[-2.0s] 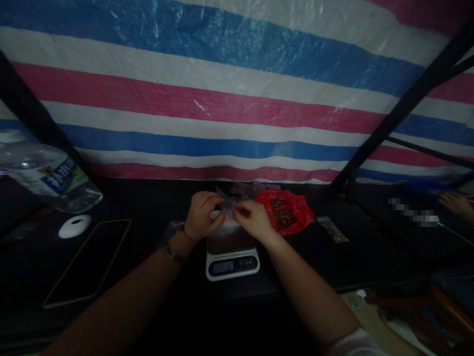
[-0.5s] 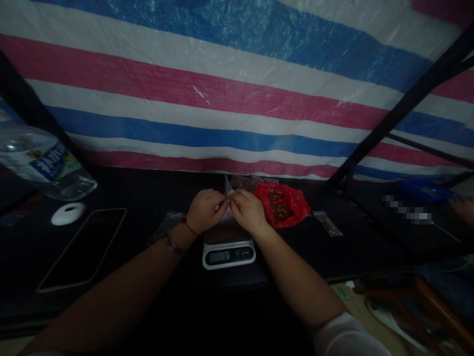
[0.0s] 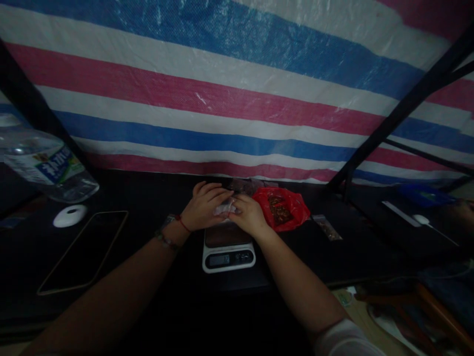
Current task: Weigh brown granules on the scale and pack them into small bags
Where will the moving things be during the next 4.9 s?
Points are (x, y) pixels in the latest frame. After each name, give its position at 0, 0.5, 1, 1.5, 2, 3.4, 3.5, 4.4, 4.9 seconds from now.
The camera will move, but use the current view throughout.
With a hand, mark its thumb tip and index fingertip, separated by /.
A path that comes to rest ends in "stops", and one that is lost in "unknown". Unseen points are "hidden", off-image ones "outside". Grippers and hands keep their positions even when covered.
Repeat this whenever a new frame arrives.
small clear plastic bag: (225, 209) (223, 211) (223, 209) (222, 200) (224, 200) (212, 197) (210, 196) (267, 212) (265, 207)
small metal cup: hidden hidden hidden hidden hidden (176, 281) (182, 272) (270, 235) (280, 239)
left hand: (228, 215)/(233, 194) (232, 222)/(232, 201) (228, 218)/(232, 197) (216, 208)/(224, 186) (229, 214)/(226, 195) (220, 202)/(215, 191) (218, 201)/(214, 191) (269, 221)/(273, 212) (266, 213)/(264, 207)
right hand: (225, 212)/(224, 203) (226, 215)/(222, 208) (227, 215)/(223, 204) (230, 211)/(228, 196) (244, 207)/(238, 201) (181, 288)/(176, 272) (184, 284)/(176, 268) (265, 245)/(260, 229) (278, 246)/(276, 235)

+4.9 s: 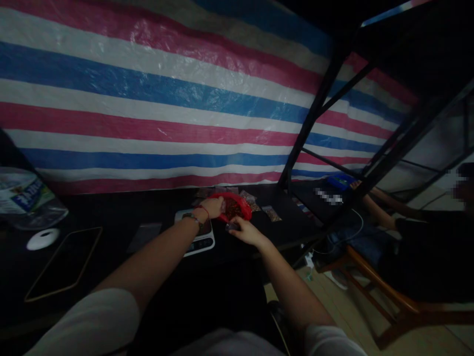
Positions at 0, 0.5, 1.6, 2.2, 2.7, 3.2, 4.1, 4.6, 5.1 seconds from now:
small clear plastic bag: (222, 206) (224, 203) (226, 205) hidden hidden (228, 202) (231, 208) (231, 204) (231, 199)
small metal cup: (233, 226) (232, 215) (230, 214) (234, 211) (234, 214) (231, 214) (239, 211) (235, 209) (238, 206)
right hand: (231, 231)/(230, 224) (230, 218)/(230, 217) (226, 217)/(228, 212) (230, 214)/(232, 209) (233, 216)/(233, 212) (227, 216)/(229, 213) (242, 213)/(240, 207) (238, 210)/(232, 206) (237, 211)/(234, 203)

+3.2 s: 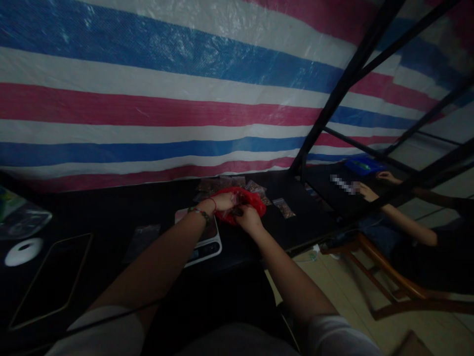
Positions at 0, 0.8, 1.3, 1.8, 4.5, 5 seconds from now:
red plastic bag of brown granules: (241, 204) (241, 204) (241, 204) (241, 204) (248, 198) (251, 208)
small metal cup: (238, 211) (247, 207) (243, 204) (246, 201) hidden hidden
right hand: (234, 214)/(235, 210) (251, 209)/(248, 201) (246, 206)/(239, 201) (245, 207)/(242, 198) (263, 177)/(258, 170) (264, 196)/(264, 182)

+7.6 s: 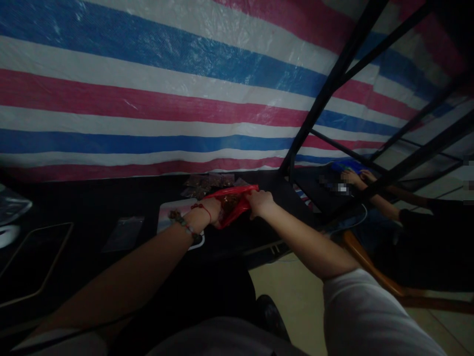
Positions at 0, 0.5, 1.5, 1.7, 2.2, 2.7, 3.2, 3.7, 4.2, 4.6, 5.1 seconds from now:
small clear plastic bag: hidden hidden (229, 230) (178, 222) (161, 254) (153, 245) (135, 250) (132, 253) (146, 190) (149, 198) (154, 199)
left hand: (227, 203)/(217, 203) (233, 221)/(228, 220) (232, 234)/(233, 232) (191, 229)/(188, 215) (165, 260)/(164, 247) (149, 258)/(152, 227) (134, 265)/(129, 234) (143, 260)/(140, 238) (155, 192)/(152, 186) (158, 201)/(158, 193) (162, 203)/(164, 196)
right hand: (253, 221)/(247, 199) (237, 193)/(239, 177) (232, 196)/(232, 184) (222, 224)/(215, 224) (177, 249)/(165, 249) (174, 250)/(163, 240) (152, 256)/(150, 238) (200, 216)/(197, 218) (224, 203)/(221, 196) (223, 193)/(222, 192) (192, 195)/(190, 196)

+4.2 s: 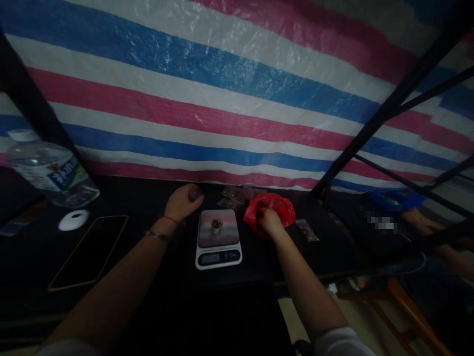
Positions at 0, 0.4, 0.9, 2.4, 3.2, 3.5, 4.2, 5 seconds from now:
small clear plastic bag: (194, 194) (194, 202) (198, 204) stops
left hand: (202, 197)/(198, 191) (202, 206)/(201, 198) (205, 208)/(206, 202) stops
right hand: (259, 218)/(255, 210) (259, 208)/(256, 206) (238, 206)/(236, 206) (213, 227)/(211, 222) (217, 227)/(215, 227) (218, 223)/(216, 220) (239, 199)/(239, 203) (260, 211)/(255, 208)

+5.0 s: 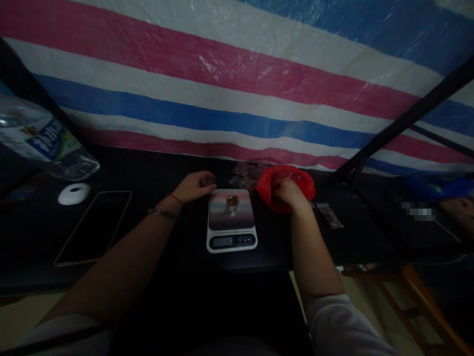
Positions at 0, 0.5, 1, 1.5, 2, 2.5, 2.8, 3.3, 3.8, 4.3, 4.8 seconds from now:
right hand: (276, 192)/(271, 188) (274, 193)/(269, 190) (276, 197)/(270, 193) (279, 192)/(273, 189) (252, 190)/(248, 190) (233, 201)/(227, 203) (233, 200)/(228, 196) (232, 200)/(229, 199) (246, 177)/(241, 179) (251, 181)/(238, 182) (232, 211)/(230, 199)

